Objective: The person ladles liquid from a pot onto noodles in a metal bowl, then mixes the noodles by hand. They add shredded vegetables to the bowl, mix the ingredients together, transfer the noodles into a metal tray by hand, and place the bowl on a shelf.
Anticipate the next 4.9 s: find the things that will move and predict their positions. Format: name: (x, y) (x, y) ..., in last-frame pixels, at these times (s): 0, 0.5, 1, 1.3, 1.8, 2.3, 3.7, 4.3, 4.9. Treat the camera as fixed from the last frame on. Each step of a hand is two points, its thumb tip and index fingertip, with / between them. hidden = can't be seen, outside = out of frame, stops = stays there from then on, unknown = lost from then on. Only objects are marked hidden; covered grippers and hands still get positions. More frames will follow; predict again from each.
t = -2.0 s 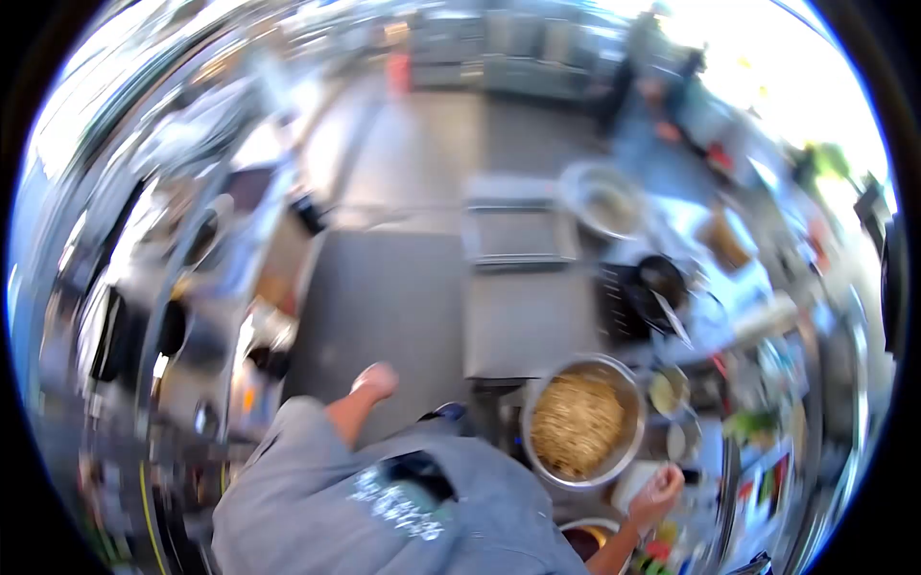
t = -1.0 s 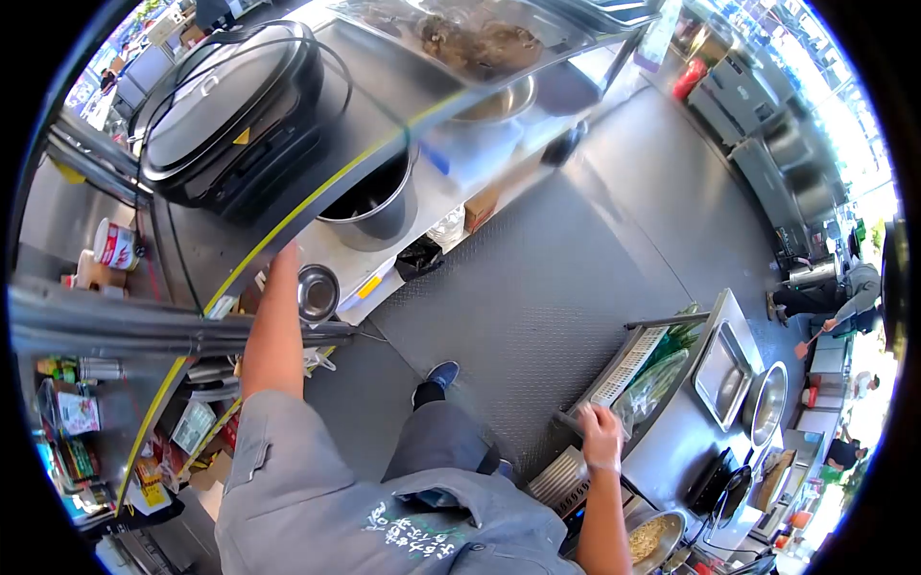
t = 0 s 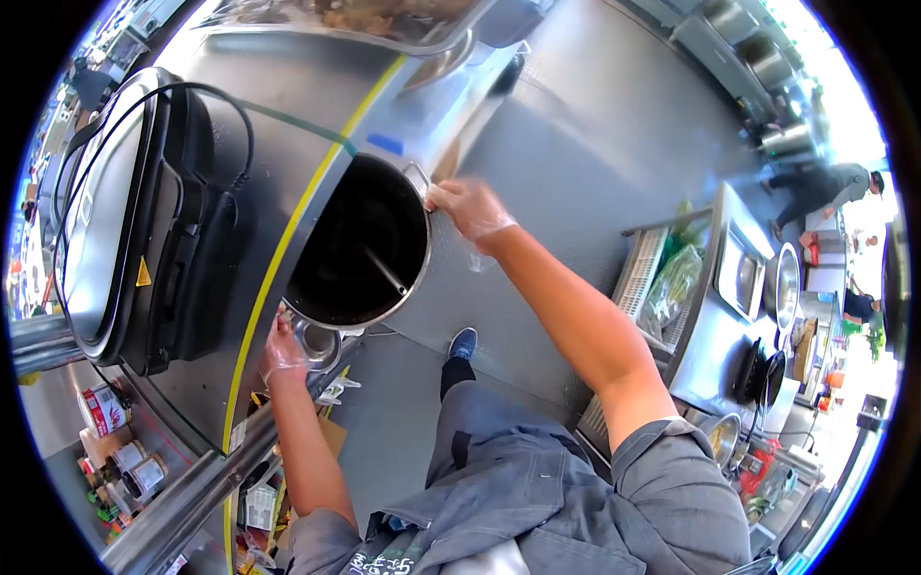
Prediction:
large steel stockpot: (357, 244) (698, 360) (765, 364) (754, 357) (741, 350) stops
long-handled steel ladle: (381, 269) (381, 269) (381, 269) (381, 269) (381, 269) (791, 337) (786, 366) (791, 409) (791, 415)
left hand: (271, 316)/(278, 309) (627, 323)/(625, 330) (783, 346)/(780, 354) (780, 351)/(778, 355) (752, 274)/(744, 279) (653, 236)/(647, 242) (729, 274)/(717, 270) (778, 350)/(772, 356) (738, 301)/(733, 314)
right hand: (439, 201)/(438, 218) (739, 372)/(731, 379) (785, 406)/(780, 408) (781, 401)/(776, 403) (787, 368)/(786, 371) (798, 333)/(793, 336) (787, 400)/(782, 394) (789, 434)/(784, 429) (788, 442)/(785, 435)

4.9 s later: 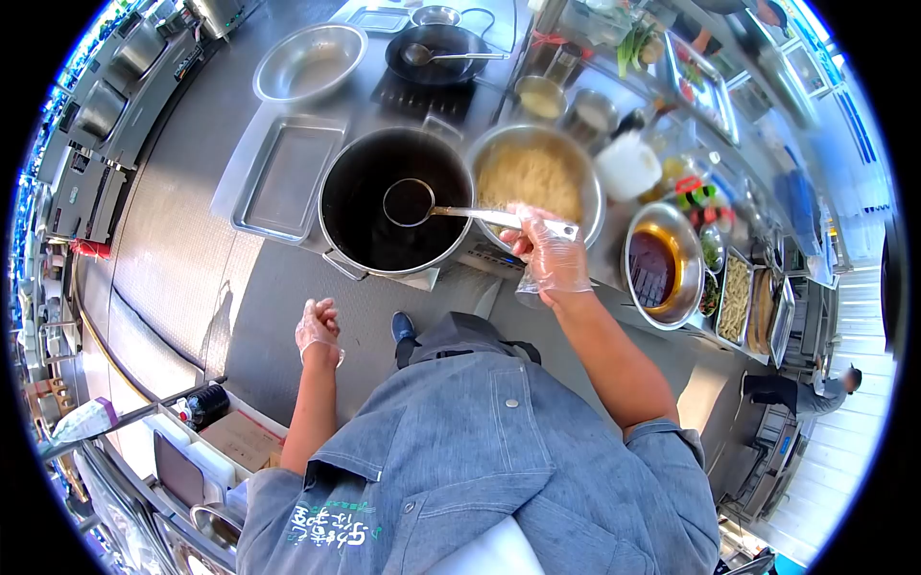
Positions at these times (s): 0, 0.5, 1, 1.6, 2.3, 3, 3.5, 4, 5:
long-handled steel ladle: (463, 213) (554, 185) (617, 176) (576, 227) (418, 199) (421, 222) (452, 219) (569, 211) (552, 203)
left hand: (309, 308)/(327, 310) (327, 363)/(333, 367) (321, 342)/(330, 351) (317, 336)/(326, 346) (312, 352)/(320, 360) (317, 351)/(324, 359) (322, 342)/(329, 350) (324, 336)/(330, 345) (298, 268)/(311, 273)
right hand: (527, 211)/(512, 210) (647, 205)/(627, 201) (644, 242)/(656, 224) (618, 267)/(607, 260) (391, 195)/(402, 190) (435, 228)/(430, 225) (515, 225)/(498, 226) (599, 239)/(594, 232) (609, 240)/(588, 236)

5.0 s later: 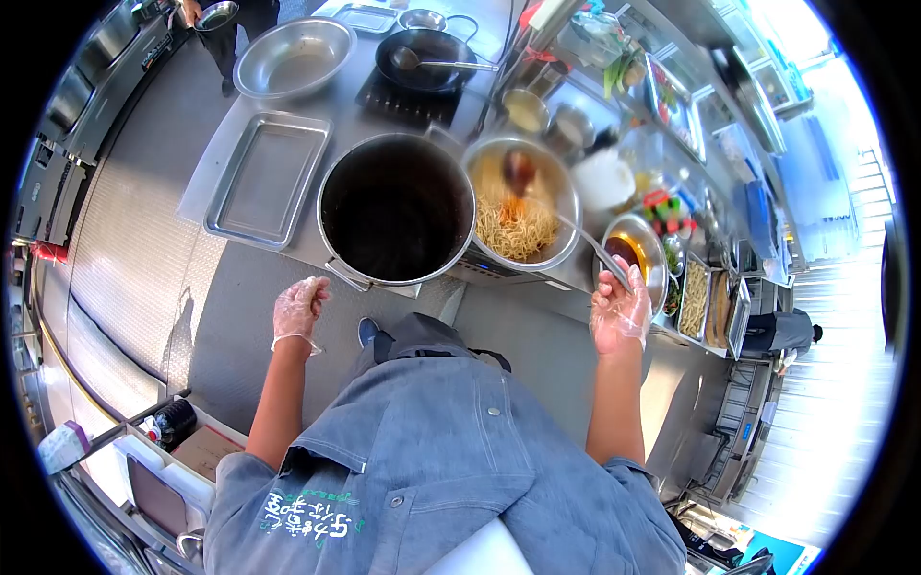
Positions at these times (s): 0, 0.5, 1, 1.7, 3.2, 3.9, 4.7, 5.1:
large steel stockpot: (396, 210) (386, 207) (417, 198) (430, 394) outside hidden hidden hidden
long-handled steel ladle: (566, 221) (387, 223) (407, 234) (407, 234) hidden hidden hidden hidden
pile of yellow noodles: (514, 216) (514, 216) (514, 216) (514, 216) (514, 216) (514, 216) (529, 211) (541, 202)
left hand: (318, 278)/(330, 284) (319, 286)/(329, 290) (362, 281)/(372, 285) (430, 506)/(442, 501) outside (396, 480)/(399, 475) (542, 175)/(543, 187) (555, 163)/(552, 166)
right hand: (634, 262)/(615, 256) (393, 202)/(399, 224) (463, 118)/(468, 128) (437, 326)/(441, 327) outside (598, 282)/(587, 286) (566, 167)/(553, 174) (572, 168)/(566, 157)

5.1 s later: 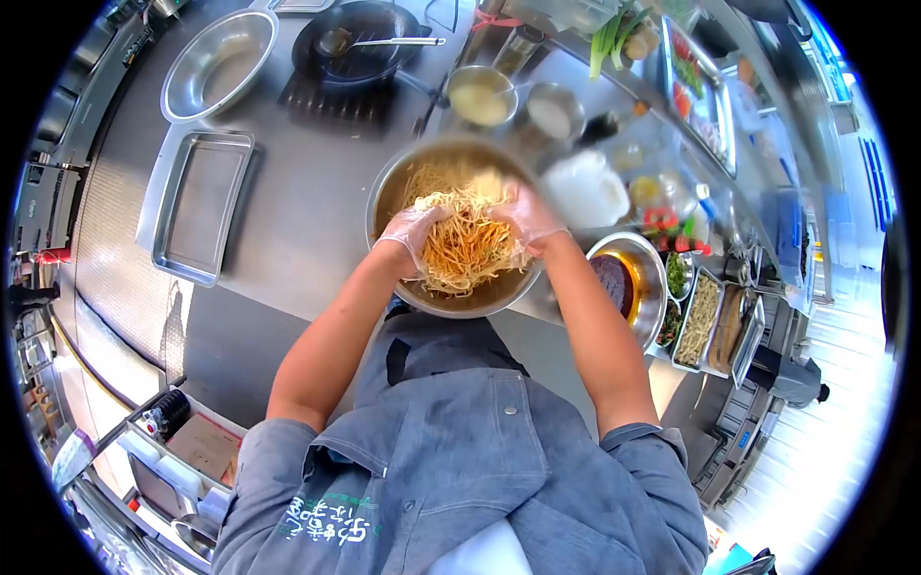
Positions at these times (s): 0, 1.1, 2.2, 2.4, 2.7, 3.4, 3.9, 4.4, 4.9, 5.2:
left hand: (452, 209)/(459, 205) (475, 207)/(468, 203) (456, 218)/(460, 200) (447, 233)/(443, 203) (459, 223)/(450, 196) (466, 214)/(461, 200) (439, 231)/(425, 203) (435, 215)/(416, 199) (460, 193)/(451, 174) (479, 231)/(474, 188)
right hand: (486, 211)/(488, 185) (482, 200)/(466, 205) (483, 211)/(487, 179) (499, 215)/(507, 178) (508, 219)/(518, 182) (477, 209)/(475, 193) (486, 228)/(493, 195) (505, 234)/(509, 223) (469, 179)/(463, 166) (507, 222)/(502, 186)

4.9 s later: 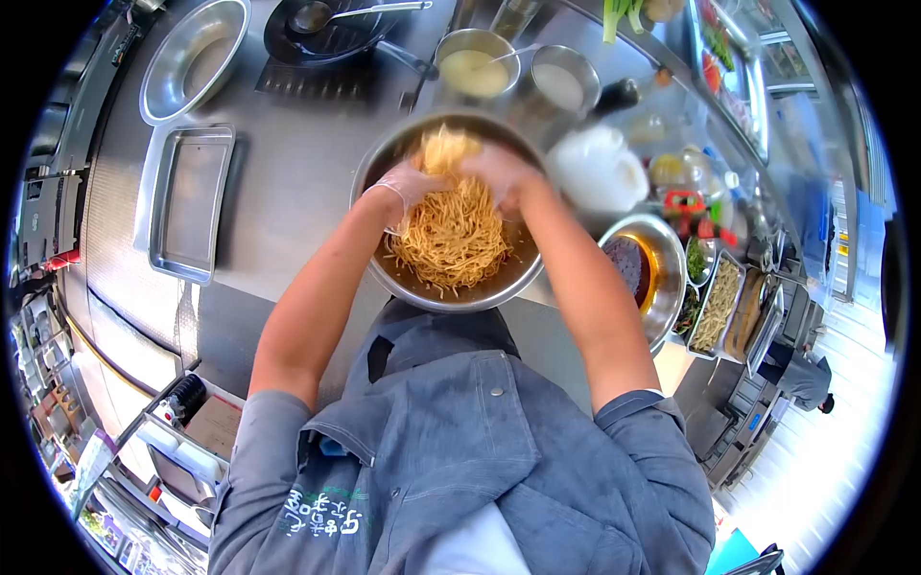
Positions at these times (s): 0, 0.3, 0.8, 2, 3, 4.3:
pile of yellow noodles: (450, 218) (469, 245) (453, 234) (450, 225) (461, 262) (456, 252)
left hand: (449, 186)/(441, 161) (462, 242)/(458, 187) (454, 208)/(435, 207) (406, 194)/(400, 180) (463, 257)/(464, 209) (452, 224)/(453, 178)
right hand: (455, 173)/(451, 155) (493, 236)/(488, 188) (475, 201)/(466, 211) (500, 210)/(497, 194) (510, 263)/(515, 228) (496, 241)/(506, 201)

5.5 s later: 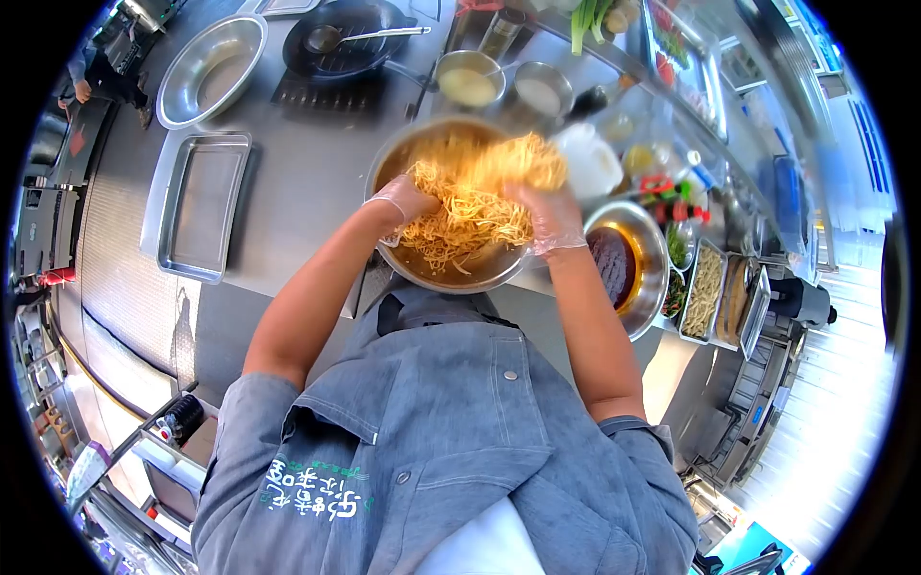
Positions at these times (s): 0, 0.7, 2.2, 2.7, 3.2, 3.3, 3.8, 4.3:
pile of yellow noodles: (472, 201) (474, 197) (406, 233) hidden hidden hidden (438, 240) (438, 240)
empty rectangular steel tray: (204, 206) (204, 206) (204, 206) (204, 206) (223, 194) (232, 194) (326, 183) (341, 220)
left hand: (433, 207)/(422, 193) (462, 187)/(442, 169) (451, 279)/(446, 268) unknown
right hand: (509, 184)/(517, 159) (515, 174)/(516, 149) (329, 206)/(337, 215) unknown

